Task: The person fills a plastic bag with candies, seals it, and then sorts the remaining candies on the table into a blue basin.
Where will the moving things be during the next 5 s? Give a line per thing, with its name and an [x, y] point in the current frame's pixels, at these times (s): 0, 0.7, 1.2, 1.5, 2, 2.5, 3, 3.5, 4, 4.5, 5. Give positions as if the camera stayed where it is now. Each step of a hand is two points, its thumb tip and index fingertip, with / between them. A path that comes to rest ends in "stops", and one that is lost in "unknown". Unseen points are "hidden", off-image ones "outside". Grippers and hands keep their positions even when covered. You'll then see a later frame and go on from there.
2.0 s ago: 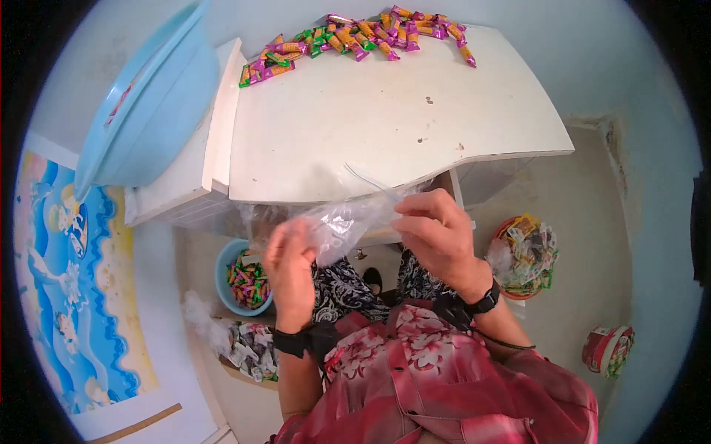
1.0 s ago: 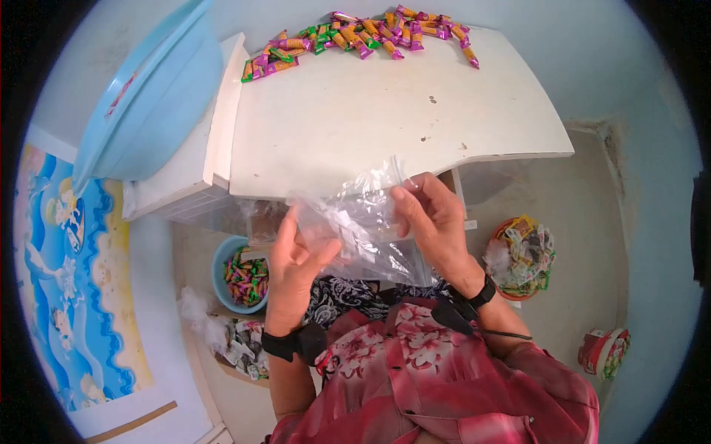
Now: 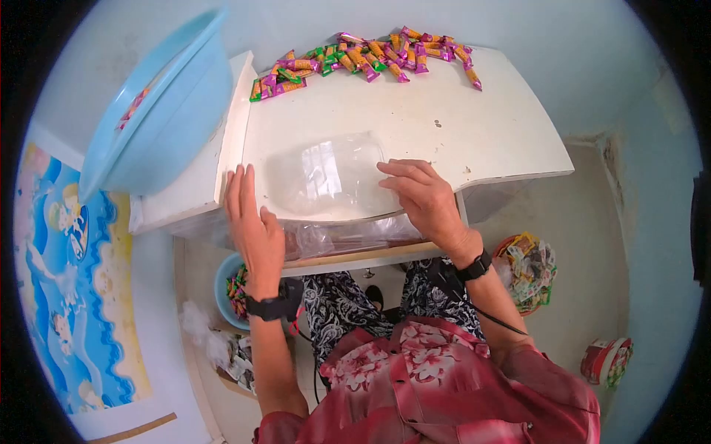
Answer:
clear plastic zip bag: [328, 174] [335, 165] [312, 156] [307, 153] [306, 148] [312, 154] [311, 155] [309, 152] [312, 154] [321, 159] [334, 170]
purple and orange wrapped candy: hidden hidden hidden hidden hidden [408, 138] [422, 157] [407, 159] [395, 161] [411, 159] [411, 159]
purple and orange wrapped candy: hidden hidden hidden hidden hidden [389, 127] [406, 139] [403, 142] [398, 147] [423, 140] [423, 140]
purple and orange wrapped candy: hidden hidden hidden hidden hidden [406, 101] [426, 126] stops
purple and orange wrapped candy: hidden hidden hidden hidden hidden [463, 121] [451, 130] [461, 132] stops
left hand: [259, 203]/[253, 166] [383, 180]/[369, 180] [345, 171]/[338, 172] [343, 172]/[337, 173] [341, 173]/[338, 172] [343, 172]/[336, 172] [341, 171]/[335, 173] [339, 170]/[335, 172] [348, 174]/[340, 173] [346, 184]/[347, 189] [320, 194]/[322, 197]
right hand: [406, 192]/[389, 183] [429, 180]/[419, 157] [455, 108]/[449, 93] [406, 77]/[409, 49] [392, 72]/[396, 51] [403, 146]/[391, 120] [457, 171]/[462, 128] [424, 173]/[418, 155] [416, 169]/[419, 157] [391, 185]/[408, 164] [372, 192]/[384, 199]

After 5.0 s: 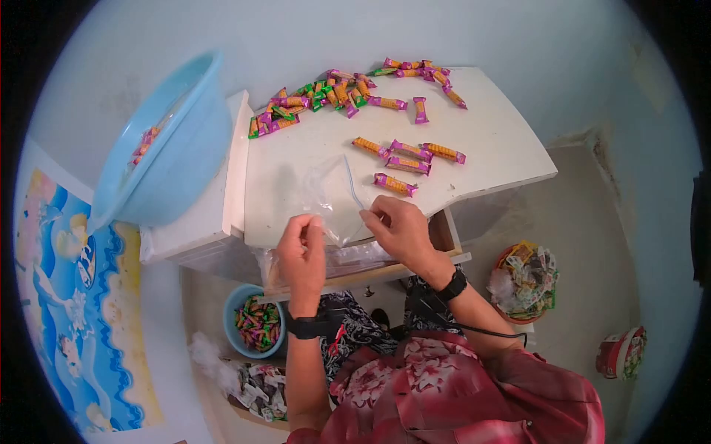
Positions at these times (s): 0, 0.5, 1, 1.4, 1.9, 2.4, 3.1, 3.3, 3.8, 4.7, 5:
clear plastic zip bag: [328, 198] [327, 199] [330, 201] [350, 199] [335, 204] [332, 210] [320, 217] [318, 214] [317, 201] stops
purple and orange wrapped candy: [396, 184] [396, 184] [385, 209] [347, 223] [341, 225] [340, 224] [314, 242] [293, 249] [294, 226] [296, 224] [300, 224]
purple and orange wrapped candy: [408, 164] [408, 164] [408, 164] [408, 164] [408, 164] [408, 164] [408, 164] [408, 164] [406, 164] [381, 201] [396, 195]
left hand: [317, 220]/[319, 222] [339, 226]/[335, 227] [356, 220]/[354, 215] [383, 222]/[382, 217] [300, 225]/[290, 216] [285, 247]/[279, 238] [353, 258]/[344, 228] [336, 249]/[327, 218] [339, 231]/[335, 201] [353, 226]/[345, 223] [362, 221]/[353, 221]
right hand: [363, 215]/[375, 220] [408, 198]/[413, 181] [402, 219]/[402, 212] [379, 224]/[384, 214] [372, 221]/[375, 217] [368, 221]/[377, 221] [368, 233]/[355, 223] [373, 228]/[352, 214] [425, 171]/[424, 156] [400, 208]/[400, 196] [411, 205]/[413, 193]

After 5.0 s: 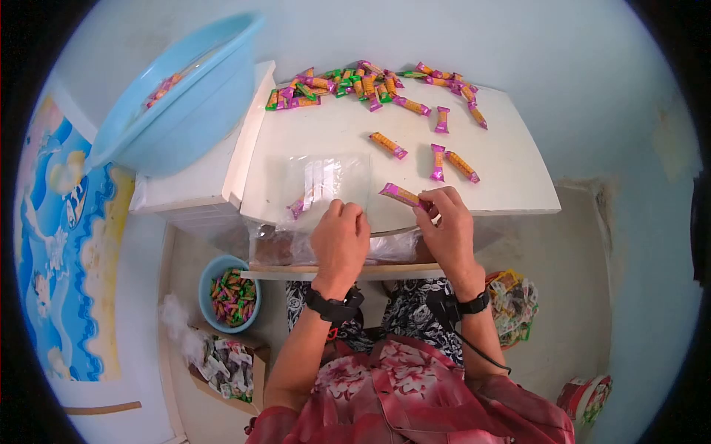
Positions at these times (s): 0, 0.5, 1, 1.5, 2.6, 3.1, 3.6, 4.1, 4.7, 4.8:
clear plastic zip bag: [325, 186] [329, 189] [327, 191] [330, 197] [351, 203] [343, 205] [343, 205] [351, 199] [350, 191] [351, 191]
purple and orange wrapped candy: [304, 204] [304, 210] [306, 213] [308, 216] hidden hidden [336, 238] [339, 230] [335, 224] [335, 224]
purple and orange wrapped candy: [404, 196] [382, 222] [391, 192] [360, 184] [368, 193] [357, 189] [350, 217] [338, 216] stops
left hand: [365, 215]/[356, 213] [352, 212]/[349, 211] [331, 211]/[336, 211] [353, 216]/[355, 222] [376, 220]/[380, 211] [314, 168]/[299, 151] [318, 166]/[320, 160] [325, 154]/[325, 151] [318, 159]/[318, 154] [315, 160]/[310, 149]
right hand: [418, 210]/[423, 198] [401, 224]/[399, 216] [406, 210]/[410, 200] [361, 208]/[359, 207] [382, 197]/[388, 189] [361, 193]/[367, 186] [370, 204]/[360, 199] [360, 211]/[356, 205] [385, 198]/[377, 194] [406, 177]/[400, 174]

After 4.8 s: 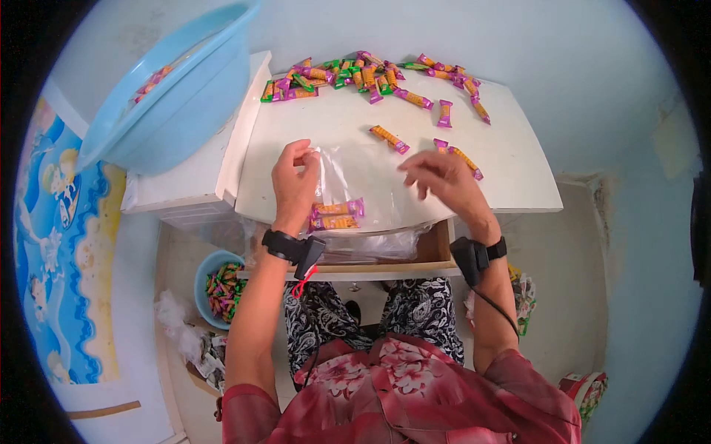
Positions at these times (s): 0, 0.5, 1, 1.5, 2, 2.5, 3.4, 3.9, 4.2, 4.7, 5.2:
clear plastic zip bag: [351, 186] [343, 187] [353, 179] [358, 180] [339, 188] [341, 192] [357, 187] [368, 181] [356, 182] [363, 183] [372, 184]
purple and orange wrapped candy: [334, 222] [338, 225] [316, 227] [319, 227] [311, 235] [334, 229] hidden hidden hidden hidden hidden
purple and orange wrapped candy: [338, 208] [346, 208] [318, 210] [321, 211] [309, 220] [332, 215] hidden hidden hidden hidden hidden
purple and orange wrapped candy: [389, 139] [387, 138] [429, 173] [379, 184] [337, 198] [331, 199] hidden hidden hidden hidden hidden
purple and orange wrapped candy: [441, 148] [441, 148] [441, 148] [441, 148] [441, 148] [443, 154] [431, 188] [400, 196] [370, 191] [361, 190] [376, 191]
left hand: [313, 154]/[308, 143] [350, 204]/[336, 188] [384, 208]/[375, 201] [389, 213]/[387, 206] [376, 214]/[373, 202] [313, 227]/[294, 200] [391, 226]/[373, 199] [388, 213]/[388, 206] [385, 219]/[387, 211] [379, 219]/[375, 207] [391, 216]/[384, 200]
right hand: [410, 173]/[403, 170] [401, 154]/[408, 147] [445, 194]/[451, 185] [405, 191]/[407, 182] [370, 204]/[369, 191] [444, 165]/[456, 154] [443, 212]/[449, 203] [417, 214]/[421, 204] [391, 196]/[393, 180] [447, 189]/[451, 175] [471, 176]/[478, 169]

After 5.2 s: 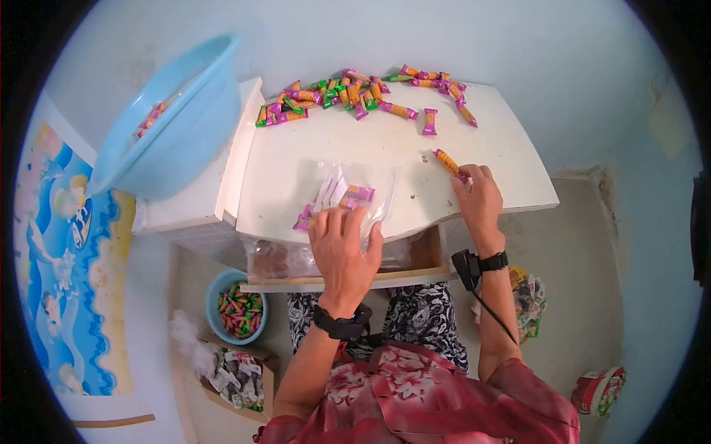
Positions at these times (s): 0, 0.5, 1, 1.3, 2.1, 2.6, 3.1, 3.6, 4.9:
clear plastic zip bag: [352, 198] [350, 194] [341, 191] [341, 195] [335, 199] [301, 202] [335, 202] [336, 196] [348, 190]
purple and orange wrapped candy: hidden hidden hidden hidden hidden [300, 227] [333, 230] hidden hidden
purple and orange wrapped candy: [450, 164] [392, 200] [359, 187] [347, 184] [330, 181] [320, 184] [311, 187] hidden hidden
left hand: [374, 226]/[365, 211] [364, 207]/[357, 206] [373, 208]/[371, 200] [365, 215]/[362, 203] [326, 221]/[305, 192] [286, 246]/[267, 225] [273, 246]/[253, 225] [350, 215]/[328, 177] [355, 218]/[331, 183]
right hand: [457, 180]/[463, 173] [417, 204]/[420, 200] [374, 184]/[380, 181] [377, 188]/[374, 176] [364, 187]/[379, 153] [311, 166]/[284, 133] [353, 174]/[364, 142] [376, 191]/[383, 162] [433, 100]/[436, 97]

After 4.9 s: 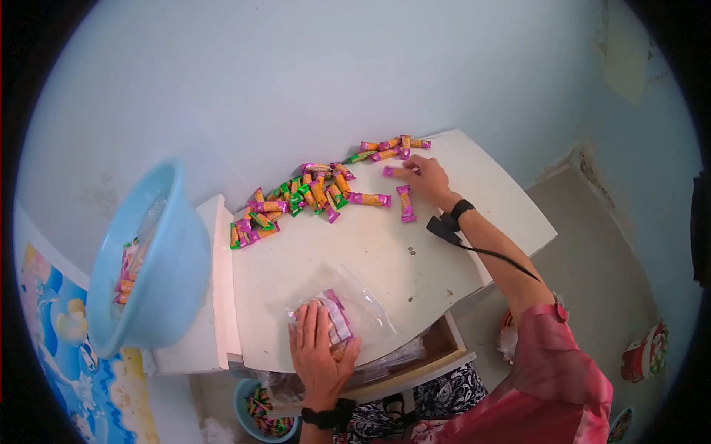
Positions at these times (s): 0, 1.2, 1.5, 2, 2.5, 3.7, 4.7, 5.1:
clear plastic zip bag: [342, 313] [339, 313] [338, 314] [344, 318] [337, 324] [336, 327] [336, 333] [339, 335]
purple and orange wrapped candy: [370, 200] [353, 178] [371, 205] [402, 255] stops
purple and orange wrapped candy: [407, 203] [407, 203] [413, 238] [455, 270] [445, 271] [432, 328] [416, 336] [412, 333]
purple and orange wrapped candy: [398, 172] [411, 181] stops
purple and orange wrapped candy: hidden hidden [433, 235] [455, 247] [461, 258] stops
purple and orange wrapped candy: hidden hidden [346, 224] [347, 241] stops
left hand: [358, 340]/[323, 309] [358, 337]/[323, 309] [358, 338]/[322, 309] [354, 339]/[323, 312] [341, 342]/[319, 307] [386, 342]/[377, 345] [371, 359]/[360, 355] [384, 363]/[370, 354]
right hand: [401, 174]/[404, 168] [356, 185]/[349, 177] [389, 216]/[375, 208] [440, 255]/[441, 243] [460, 289]/[468, 275] [449, 343]/[451, 330] [440, 353]/[441, 343] [433, 348]/[434, 339]

